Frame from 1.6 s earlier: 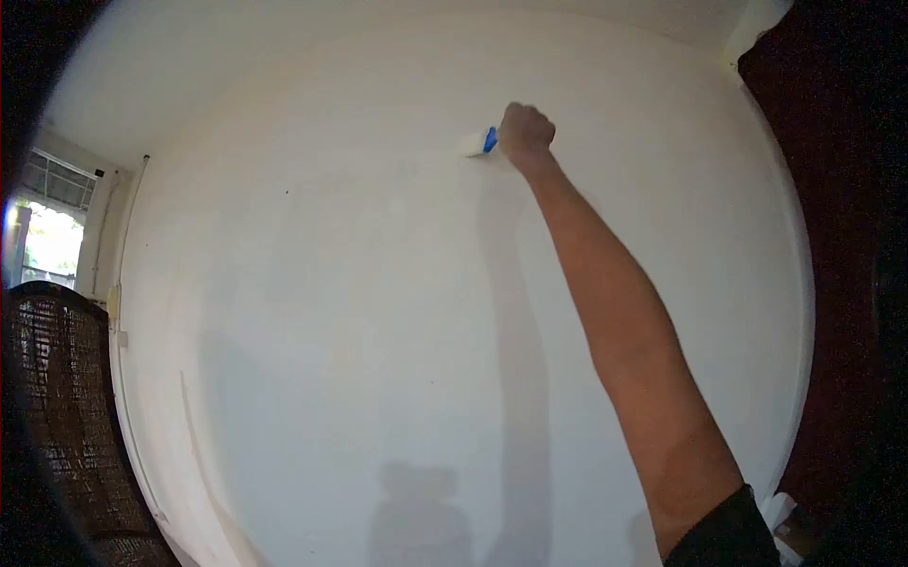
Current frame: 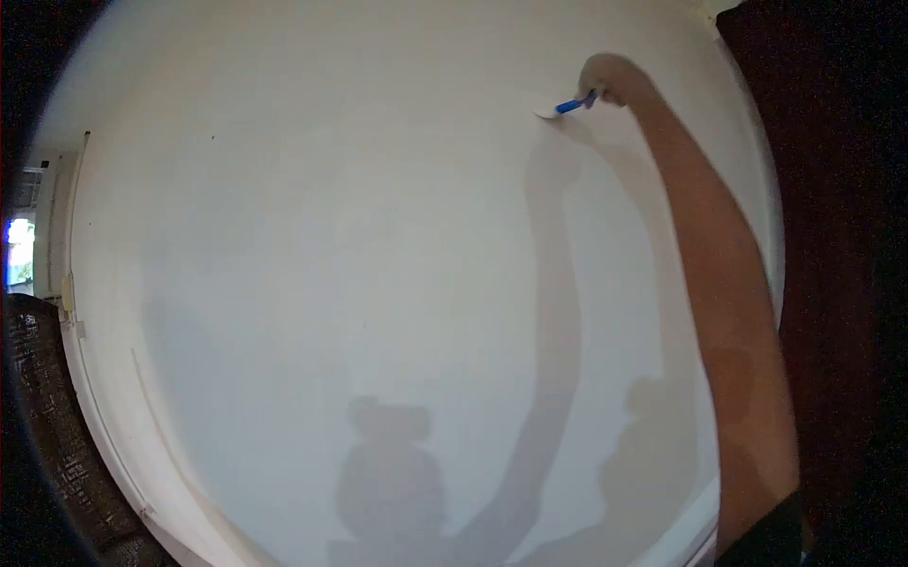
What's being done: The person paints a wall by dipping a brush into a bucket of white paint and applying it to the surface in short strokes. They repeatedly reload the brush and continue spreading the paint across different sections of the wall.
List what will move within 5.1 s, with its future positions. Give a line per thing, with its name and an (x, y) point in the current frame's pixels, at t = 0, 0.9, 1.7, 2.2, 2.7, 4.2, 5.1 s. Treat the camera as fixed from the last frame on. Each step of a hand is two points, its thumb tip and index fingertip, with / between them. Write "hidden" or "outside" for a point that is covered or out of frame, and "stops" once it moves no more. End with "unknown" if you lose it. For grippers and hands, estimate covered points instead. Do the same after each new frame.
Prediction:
paintbrush with blue handle: (566, 108) (563, 159) (575, 200) (608, 268) (637, 344) (499, 508) (581, 389)
left hand: (465, 557)/(474, 565) outside outside unknown
right hand: (571, 95)/(574, 90) (591, 151)/(598, 144) (601, 190)/(589, 167) unknown

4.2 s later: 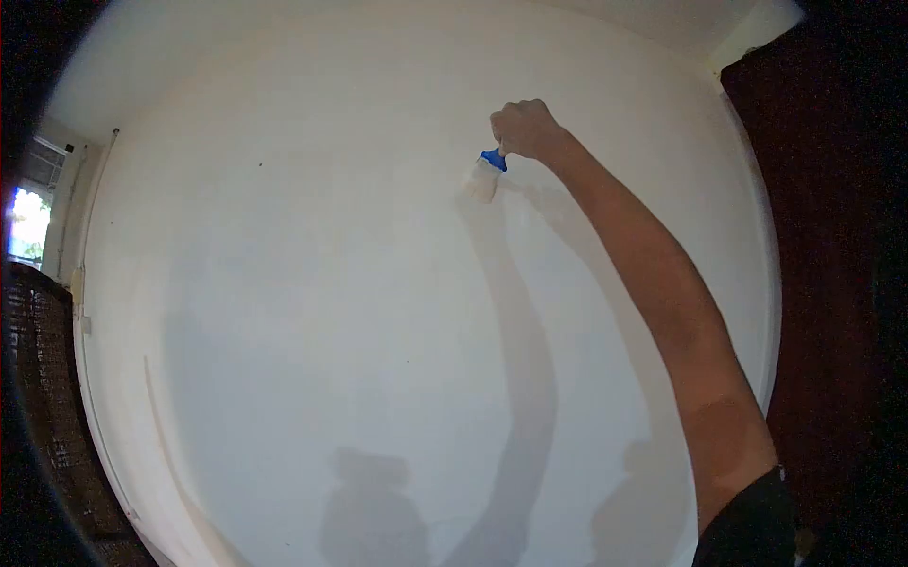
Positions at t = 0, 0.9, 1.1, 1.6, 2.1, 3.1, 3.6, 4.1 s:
paintbrush with blue handle: (492, 163) (537, 110) (502, 119) (473, 118) (438, 129) outside (642, 559) (652, 397)
left hand: (468, 556)/(475, 564) (510, 521)/(517, 532) (508, 524)/(513, 535) (494, 536)/(499, 550) outside outside outside (576, 554)/outside
right hand: (502, 143)/(502, 131) (545, 105)/(546, 101) (514, 115)/(516, 117) (486, 108)/(495, 105) (452, 133)/(461, 127) outside (666, 552)/(665, 546) (672, 401)/(669, 390)

